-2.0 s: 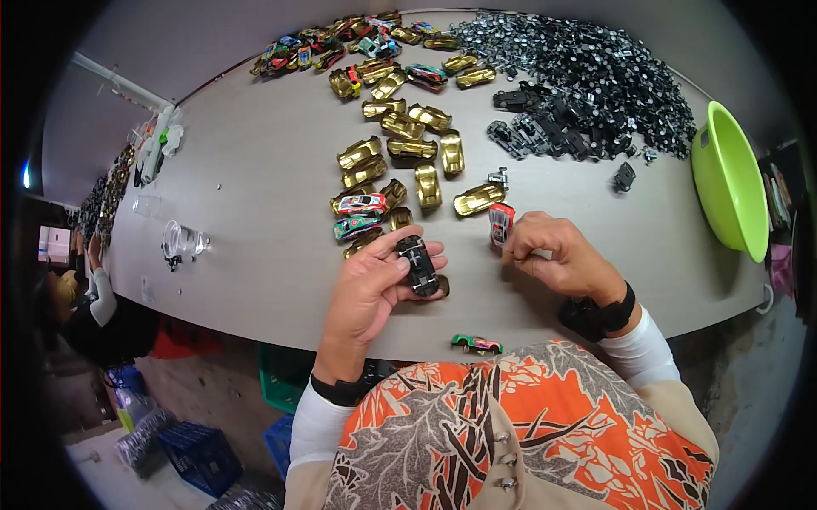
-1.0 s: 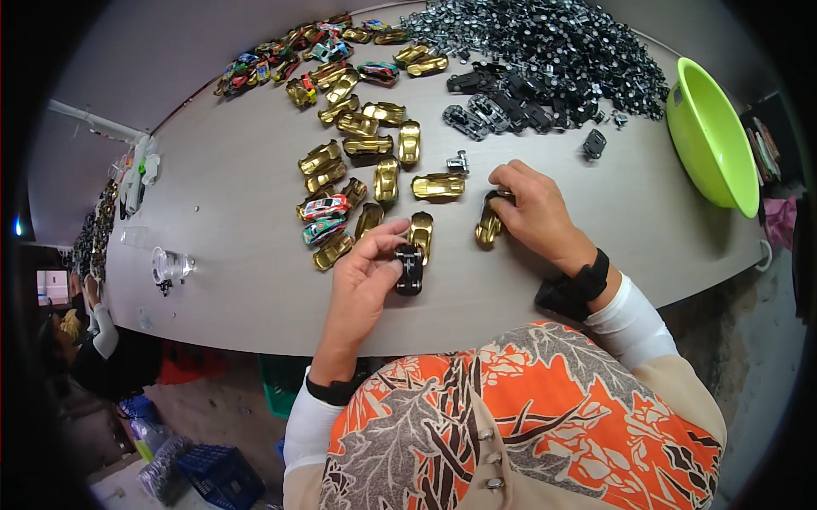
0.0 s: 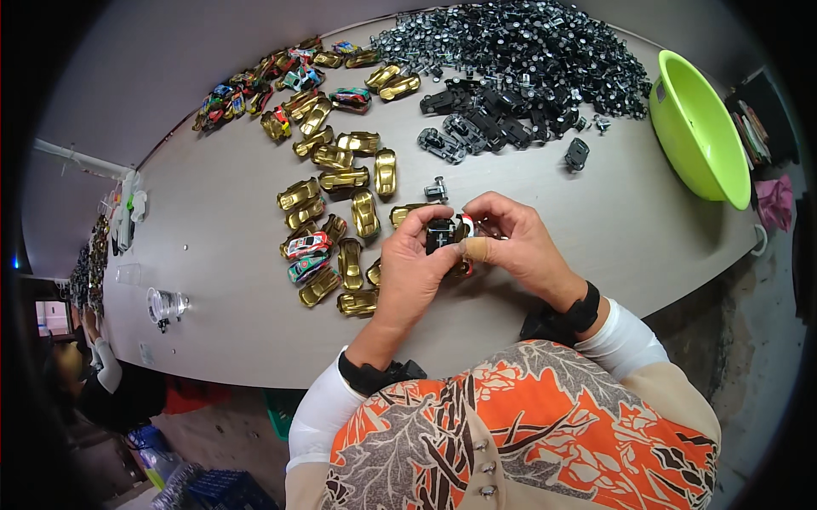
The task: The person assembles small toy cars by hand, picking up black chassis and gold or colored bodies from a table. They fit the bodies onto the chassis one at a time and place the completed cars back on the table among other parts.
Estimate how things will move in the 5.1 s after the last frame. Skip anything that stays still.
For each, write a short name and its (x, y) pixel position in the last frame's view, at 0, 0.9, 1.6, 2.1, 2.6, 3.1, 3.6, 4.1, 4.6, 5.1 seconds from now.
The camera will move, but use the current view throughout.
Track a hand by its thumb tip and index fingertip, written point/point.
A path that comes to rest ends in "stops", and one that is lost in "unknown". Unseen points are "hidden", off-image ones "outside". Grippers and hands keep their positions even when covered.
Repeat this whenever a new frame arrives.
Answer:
black toy car chassis: (442, 237) (452, 240) (444, 237) (449, 246) (455, 246) (463, 249) (461, 249) (463, 253) (452, 262) (458, 275)
gold car body with red-white sides: (470, 233) (464, 236) (478, 218) (462, 236) (463, 242) (473, 247) (470, 250) (469, 249) (468, 254) (469, 265)
left hand: (461, 245)/(451, 208) (454, 259)/(445, 212) (443, 247)/(445, 213) (457, 266)/(457, 224) (461, 263)/(461, 222) (475, 278)/(466, 223) (461, 272)/(460, 231) (462, 269)/(471, 231) (465, 275)/(464, 250) (470, 288)/(473, 271)
right hand: (464, 245)/(463, 219) (466, 252)/(459, 229) (482, 242)/(480, 208) (476, 254)/(467, 228) (472, 260)/(467, 239) (477, 256)/(470, 237) (479, 258)/(466, 240) (475, 252)/(469, 235) (499, 256)/(503, 253) (491, 275)/(494, 273)

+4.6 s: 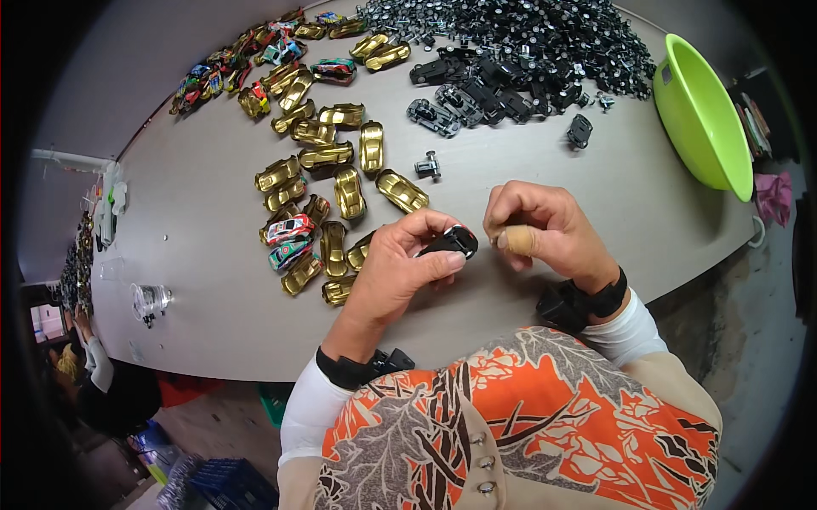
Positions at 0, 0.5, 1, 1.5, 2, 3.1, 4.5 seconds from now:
black toy car chassis: (447, 245) (453, 259) (450, 256) (437, 230) (448, 257) (315, 402) hidden
gold car body with red-white sides: (465, 236) (466, 248) (460, 247) (422, 213) hidden (313, 395) hidden
gold car body with yellow-red sides: (371, 147) (371, 147) (371, 147) (371, 147) (371, 147) (371, 147) (385, 225)
small wheeled gearbox: (428, 167) (428, 167) (428, 167) (428, 167) (428, 167) (421, 169) (481, 177)
left hand: (461, 259)/(460, 231) (467, 273)/(469, 254) (462, 267)/(464, 252) (437, 236)/(432, 202) (455, 254)/(464, 236) (325, 411)/(313, 393) (387, 237)/(381, 208)
right hand: (500, 239)/(504, 235) (490, 259)/(493, 256) (480, 256)/(472, 249) (484, 240)/(473, 232) (495, 233)/(488, 225) (432, 170)/(411, 157) (491, 184)/(481, 163)

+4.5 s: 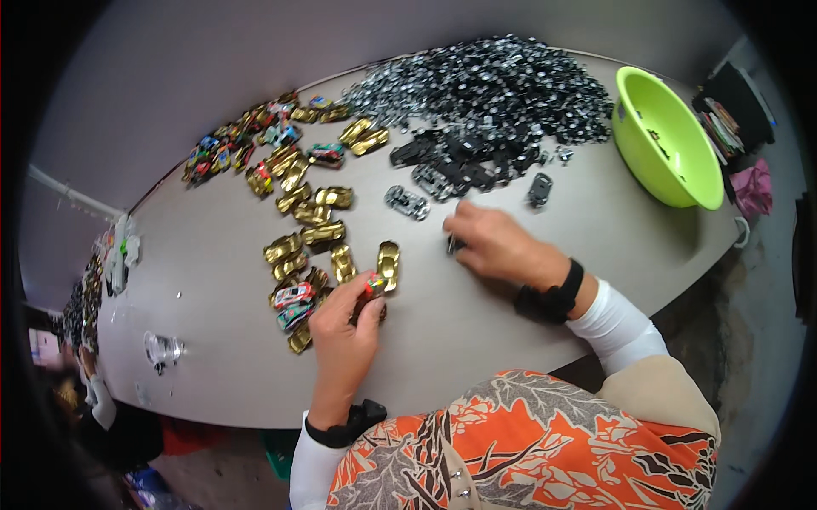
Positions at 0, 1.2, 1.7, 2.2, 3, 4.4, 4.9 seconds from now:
gold car body with yellow-red sides: (371, 291) (407, 280) (435, 295) (462, 287) (498, 252) (463, 254) (449, 265)
black toy car chassis: (407, 201) (407, 201) (407, 201) (407, 201) (464, 270) (434, 266) (438, 267)
left hand: (375, 300)/(369, 277) (417, 295)/(410, 263) (420, 278)/(435, 269) (452, 269)/(449, 266) (451, 281)/(459, 255) (436, 275)/(428, 238) (446, 282)/(440, 246)
right hand: (463, 248)/(452, 232) (496, 254)/(486, 246) (475, 278)/(478, 277) (476, 276)/(467, 271) (513, 258)/(513, 247) (466, 277)/(463, 237) (463, 285)/(451, 247)

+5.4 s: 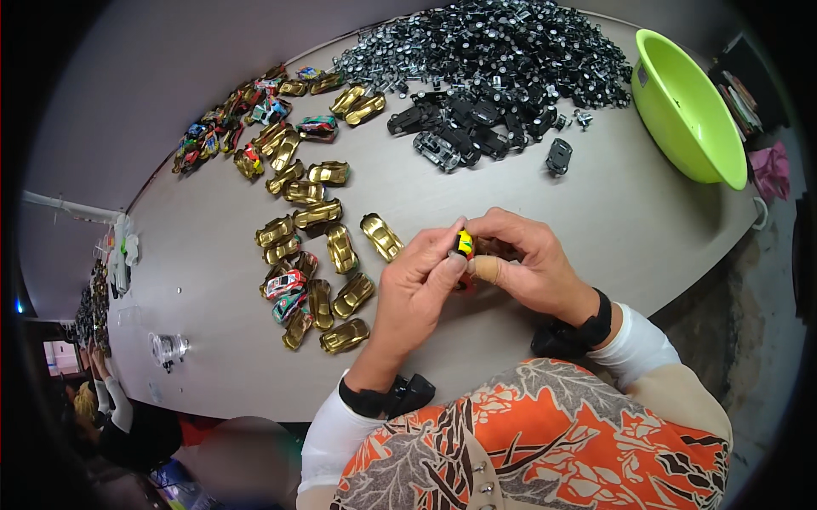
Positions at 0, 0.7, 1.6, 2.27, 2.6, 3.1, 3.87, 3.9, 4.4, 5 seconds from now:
gold car body with yellow-red sides: (465, 249) (464, 259) (452, 278) (444, 300) (471, 276) (447, 282) (424, 327) (424, 327) (339, 442) hidden
black toy car chassis: (456, 251) (453, 270) (456, 284) (442, 272) (460, 286) (448, 291) (425, 302) (425, 301) (335, 437) hidden
black toy car chassis: (437, 150) (437, 150) (437, 150) (437, 150) (437, 150) (437, 150) (437, 150) (437, 150) (437, 150) (433, 268)
left hand: (462, 260)/(462, 220) (465, 284)/(464, 258) (474, 292)/(471, 280) (445, 261)/(450, 249) (464, 291)/(471, 275) (457, 297)/(456, 296) (417, 292)/(428, 278) (417, 293)/(426, 279) (337, 442)/(329, 420) (370, 352)/(356, 318)
right hand: (472, 266)/(460, 234) (498, 272)/(495, 266) (485, 281)/(490, 276) (494, 267)/(489, 264) (492, 281)/(487, 279) (472, 289)/(466, 282) (498, 271)/(485, 258) (498, 273)/(487, 262) (587, 150)/(585, 139) (431, 267)/(421, 245)

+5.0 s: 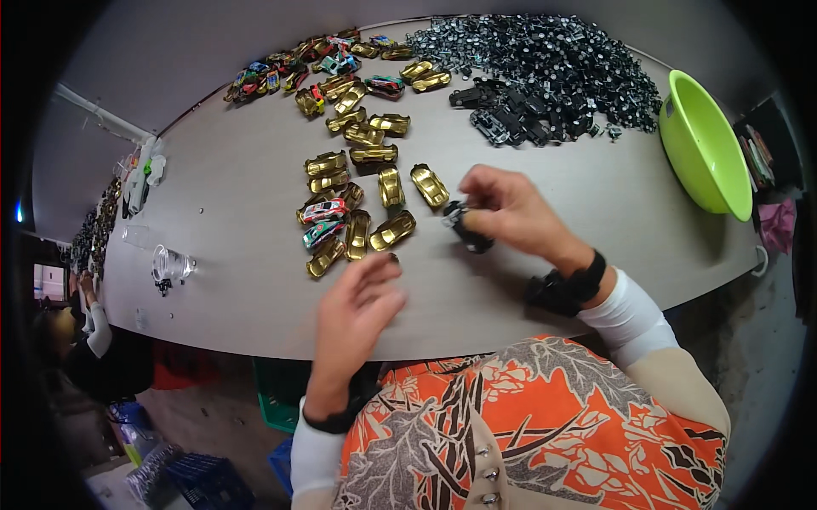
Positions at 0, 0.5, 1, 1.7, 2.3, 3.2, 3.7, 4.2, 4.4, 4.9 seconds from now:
gold car body with yellow-red sides: (429, 186) (421, 181) (444, 241) (453, 241) (481, 212) (467, 225) (461, 231) (465, 233) (465, 236) (472, 231)
black toy car chassis: (467, 226) (403, 261) (410, 249) (440, 246) (448, 236) (450, 227) (453, 234) (458, 234) (459, 234) (460, 242)
left hand: (397, 291)/(386, 259) (398, 250)/(410, 233) (434, 241)/(429, 232) (446, 236)/(450, 215) (454, 234)/(455, 209) (464, 243)/(459, 204) (468, 248)/(462, 203) (467, 238)/(469, 204) (468, 241)/(470, 206) (477, 263)/(474, 230)
right hand: (468, 221)/(463, 200) (436, 184)/(428, 164) (446, 268)/(450, 238) (468, 248)/(463, 221) (489, 231)/(486, 203) (485, 240)/(482, 216) (482, 251)/(464, 221) (479, 251)/(467, 221) (480, 256)/(469, 229) (495, 237)/(491, 223)

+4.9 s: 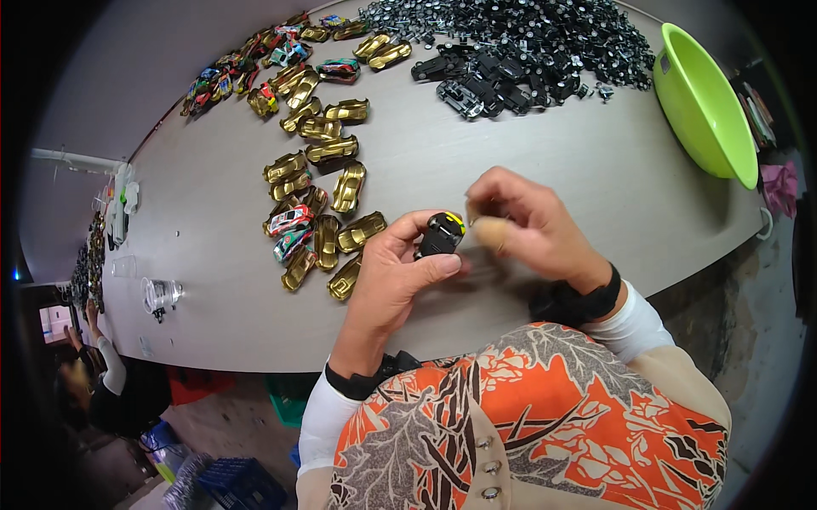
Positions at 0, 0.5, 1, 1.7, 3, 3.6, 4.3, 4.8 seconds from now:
gold car body with green sides: (346, 278) (346, 278) (346, 278) (346, 278) (346, 278) (363, 275) (422, 232) (410, 232)
gold car body with yellow-red sides: (452, 223) (471, 234) (462, 233) (457, 282) (338, 387) hidden hidden hidden
black toy car chassis: (439, 238) (459, 248) (457, 247) (451, 257) (332, 389) hidden hidden hidden
black toy car chassis: (460, 99) (460, 99) (460, 99) (460, 99) (460, 99) (476, 147) (515, 207) (403, 282)
left hand: (459, 261)/(454, 222) (476, 254)/(474, 244) (465, 259)/(472, 248) (463, 252)/(467, 229) (346, 397)/(343, 376) (365, 297)/(359, 278) (412, 240)/(412, 209) (401, 278)/(397, 249)
right hand: (477, 231)/(471, 215) (497, 244)/(494, 243) (484, 242)/(481, 233) (498, 243)/(499, 241) (477, 241)/(464, 229) (499, 159)/(491, 153) (529, 197)/(506, 181) (434, 281)/(427, 269)

